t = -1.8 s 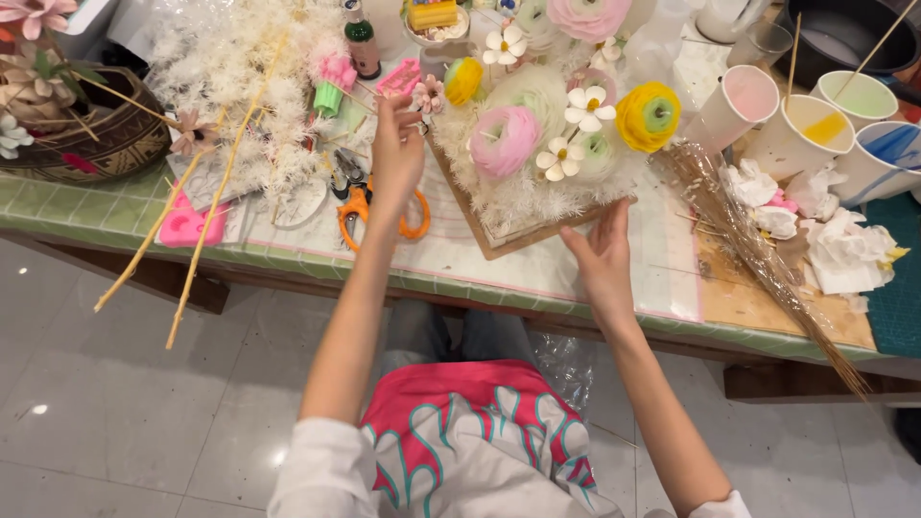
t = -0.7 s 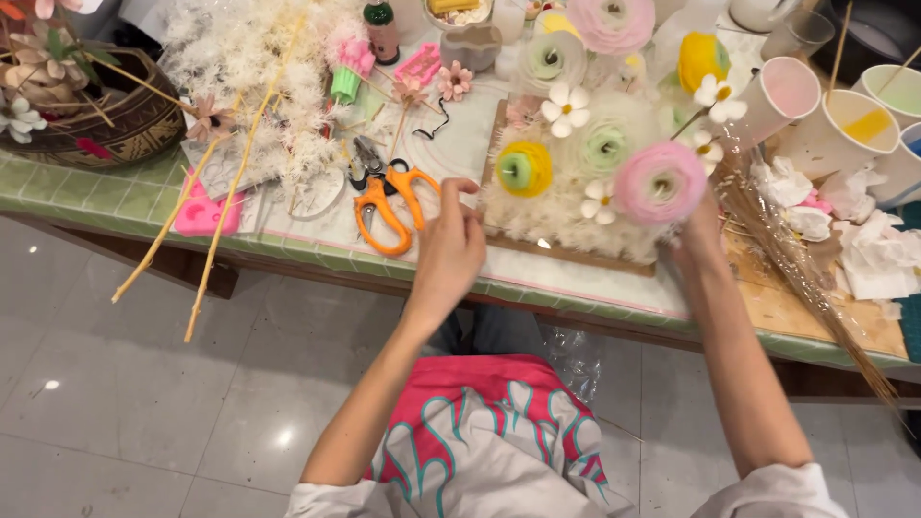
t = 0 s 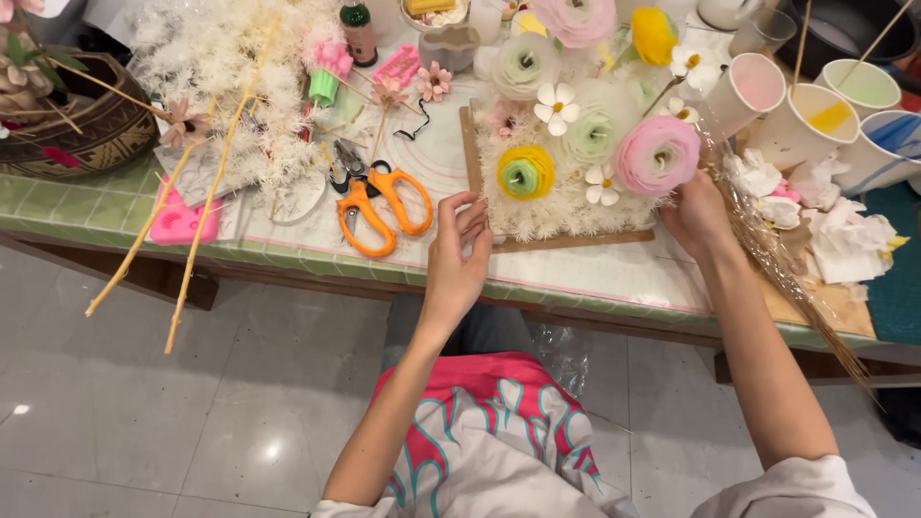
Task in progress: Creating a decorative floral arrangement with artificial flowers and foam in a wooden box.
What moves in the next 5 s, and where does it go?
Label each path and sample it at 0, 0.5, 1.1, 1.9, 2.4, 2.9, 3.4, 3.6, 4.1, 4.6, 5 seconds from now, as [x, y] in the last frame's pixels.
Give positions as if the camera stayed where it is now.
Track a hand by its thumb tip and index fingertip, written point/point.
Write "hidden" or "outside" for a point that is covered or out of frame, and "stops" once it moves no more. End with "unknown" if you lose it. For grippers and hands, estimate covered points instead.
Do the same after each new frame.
floral arrangement on wooden base: [568, 158] [574, 154] [580, 138] [534, 148] [547, 170] [537, 158] [509, 171] stops
orange-handled shears: [376, 194] [376, 194] [376, 194] [376, 194] [376, 194] [376, 194] [376, 194] [376, 194] [358, 211] [353, 204] [350, 200]
long yellow stem with white fluffy foliage: [220, 176] [220, 176] [220, 176] [220, 176] [220, 176] [220, 176] [184, 192] [186, 158] [136, 178] [127, 194] [127, 194]
left hand: [487, 231]/[472, 198] [485, 227]/[472, 190] [480, 217]/[468, 190] [485, 229]/[469, 207] [442, 190]/[415, 140] [444, 219]/[432, 174] [200, 148]/[219, 133] [217, 117]/[223, 108] [181, 104]/[187, 105] [262, 132]/[248, 138] [289, 100]/[270, 96]
right hand: [678, 164]/[660, 156] [678, 160]/[655, 160] [673, 156]/[653, 151] [646, 89]/[634, 85] [680, 143]/[672, 130] [654, 133]/[627, 123] [543, 249]/[553, 238] [355, 267]/[345, 233] [344, 246]/[362, 192] [342, 256]/[348, 182] [345, 249]/[350, 174]

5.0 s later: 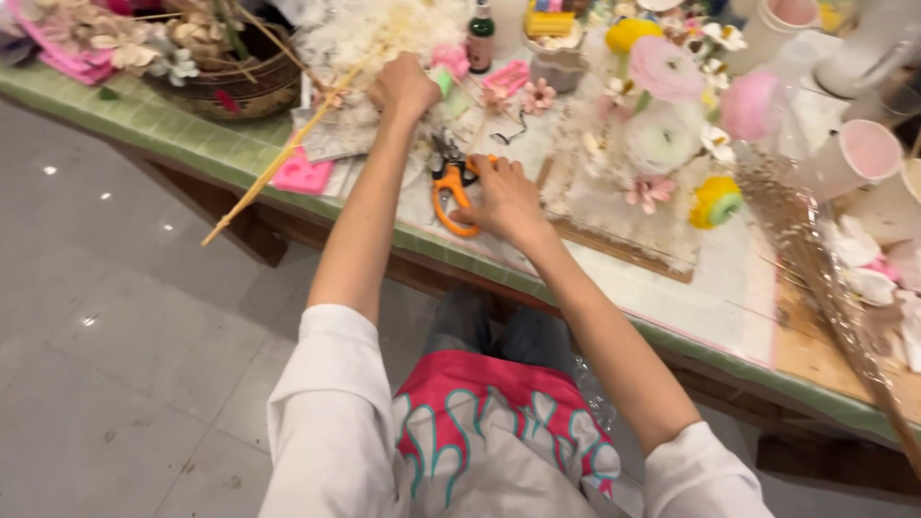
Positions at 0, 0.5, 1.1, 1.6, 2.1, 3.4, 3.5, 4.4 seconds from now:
orange-handled shears: [458, 184] [467, 178] [474, 170] [461, 167] [459, 173] [442, 176] [437, 182] [445, 187]
small white fluffy sprig: hidden hidden hidden [416, 94] [416, 105] [450, 49] [445, 31] [449, 118]
left hand: [434, 84]/[418, 78] [363, 43]/[343, 24] [367, 113]/[379, 106] [410, 104]/[410, 103] [409, 110]/[405, 108] [458, 88]/[448, 81] [448, 52]/[440, 56] [443, 112]/[430, 125]
right hand: [456, 221]/[477, 156] [463, 198]/[489, 156] [470, 170]/[470, 154] [457, 167]/[454, 158] [454, 172]/[451, 165] [440, 174]/[461, 161] [430, 185]/[456, 165] [468, 136]/[463, 139]

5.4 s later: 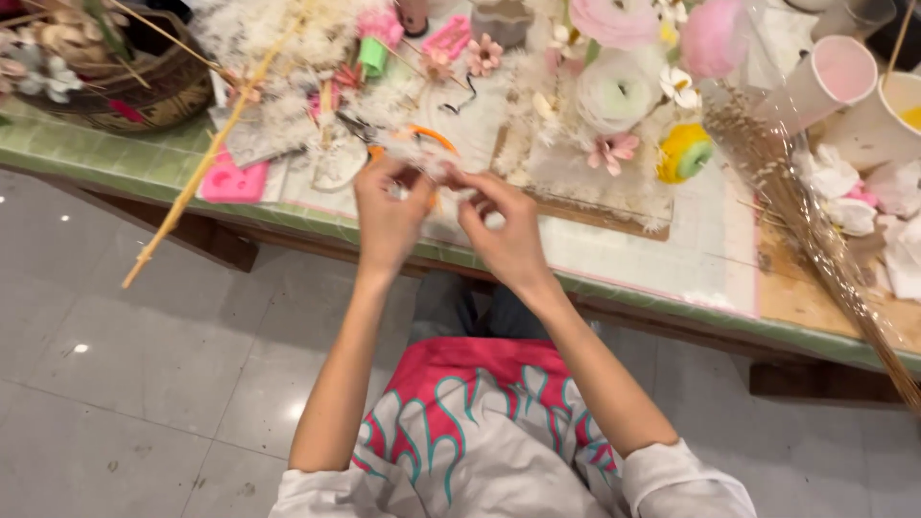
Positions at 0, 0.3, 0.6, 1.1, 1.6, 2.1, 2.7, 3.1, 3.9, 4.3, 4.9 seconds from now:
small white fluffy sprig: [429, 161] [573, 204] [618, 198] [620, 184] [627, 198] [627, 187] [633, 185] [633, 178] [626, 182] [636, 175] [637, 187]
left hand: [437, 168]/[430, 171] [552, 213]/[556, 193] [607, 201]/[608, 184] [615, 191]/[613, 176] [625, 194]/[625, 171] [619, 193]/[618, 171] [618, 191]/[618, 186] [626, 182]/[623, 174] [608, 205]/[597, 184] [623, 184]/[622, 170] [614, 185]/[607, 162]
right hand: [463, 197]/[454, 180] [573, 221]/[576, 202] [622, 206]/[633, 180] [636, 195]/[650, 175] [640, 199]/[653, 174] [638, 200]/[649, 174] [635, 198]/[651, 171] [638, 195]/[646, 171] [656, 210]/[652, 196] [648, 199]/[660, 184] [666, 204]/[669, 186]

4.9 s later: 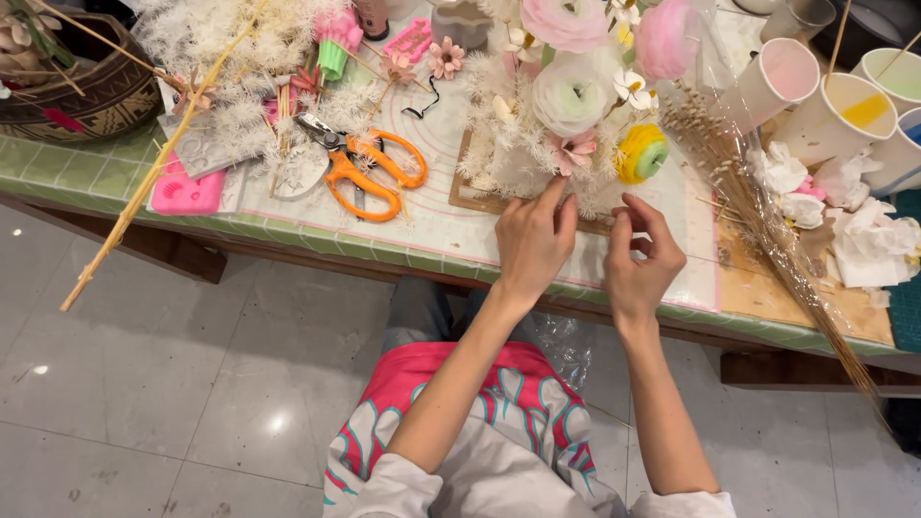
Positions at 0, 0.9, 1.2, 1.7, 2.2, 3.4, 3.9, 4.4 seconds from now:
small white fluffy sprig: [590, 190] [590, 190] [590, 190] [590, 190] [590, 190] [590, 190] [590, 190] [614, 204]
left hand: [573, 197]/[565, 174] [575, 207]/[570, 176] [570, 212]/[566, 184] [604, 222]/[610, 195] [581, 225]/[593, 210] [617, 230]/[615, 224] [609, 242]/[620, 227] [607, 217]/[611, 203]
right hand: [624, 214]/[626, 196] [623, 216]/[627, 188] [638, 217]/[638, 194] [639, 204]/[661, 173] [659, 215]/[669, 195] [636, 200]/[639, 191] [655, 210]/[661, 198] [616, 221]/[628, 201]

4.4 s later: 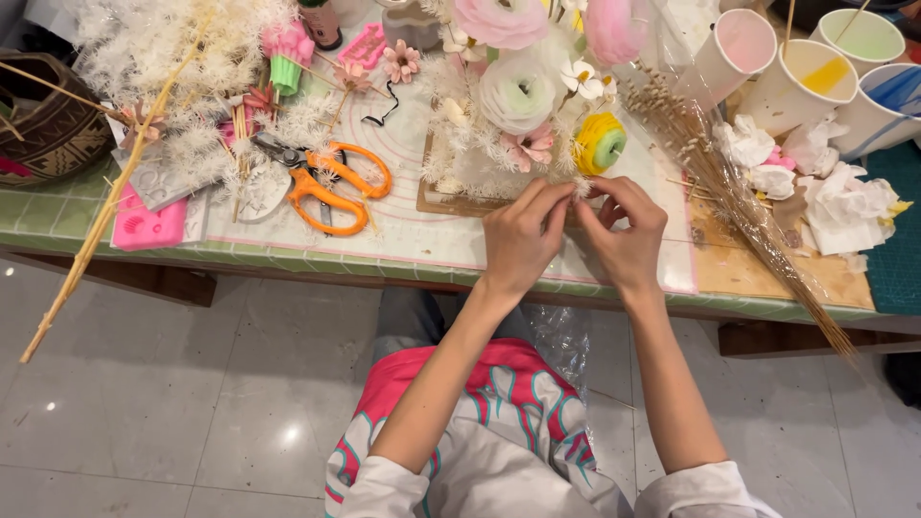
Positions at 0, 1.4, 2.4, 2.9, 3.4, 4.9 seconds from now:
orange-handled shears: [325, 180] [325, 180] [286, 185] [310, 143] [329, 151] [331, 188]
left hand: [568, 200]/[570, 186] [564, 205]/[570, 194] [176, 190]/[182, 179] [162, 176]/[162, 163] [191, 181]/[186, 182] [251, 137]/[238, 106]
right hand: [581, 203]/[590, 182] [604, 188]/[605, 177] [322, 208]/[304, 166] [324, 166]/[320, 114] [322, 195]/[316, 132] [318, 196]/[328, 169]

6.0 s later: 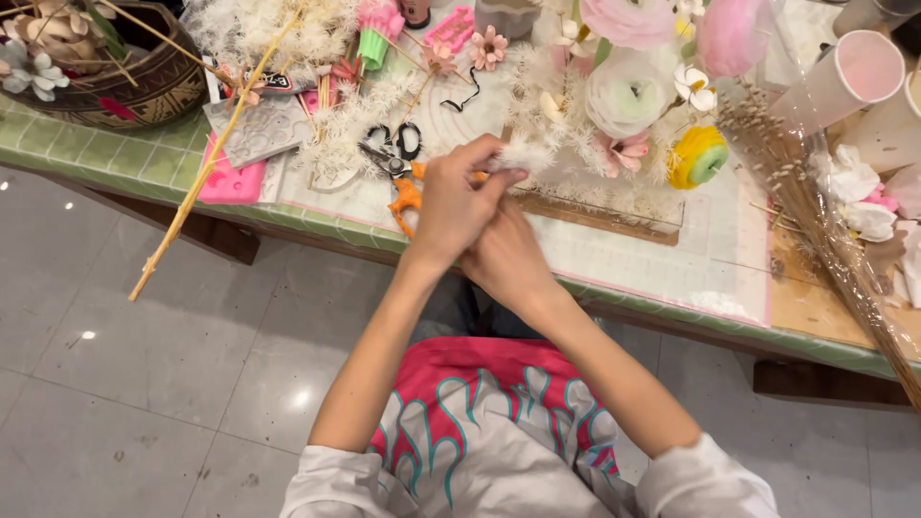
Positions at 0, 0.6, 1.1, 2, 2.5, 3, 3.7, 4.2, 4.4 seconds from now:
orange-handled shears: [414, 190] [423, 192] [423, 192] [423, 192] [423, 192] [412, 194] [421, 159] [401, 166] [401, 184]
small white fluffy sprig: [524, 155] [561, 176] [562, 179] [560, 167] [535, 168] stops
wooden toothpick: hidden hidden hidden hidden [461, 233] [414, 164] [264, 83] [324, 85] [337, 109]
left hand: [520, 172]/[509, 157] [538, 185]/[548, 173] [541, 185]/[546, 172] [543, 182]/[543, 170] [435, 139]/[436, 133] [418, 163]/[412, 163] [279, 69]/[278, 61] [333, 85]/[332, 80] [336, 92]/[338, 89]
right hand: [458, 248]/[454, 205] [573, 206]/[577, 193] [568, 206]/[570, 193] [569, 198]/[562, 182] [497, 225]/[491, 208] [431, 212]/[432, 170] [414, 175]/[414, 147] [390, 126]/[374, 173] [382, 187]/[409, 163]

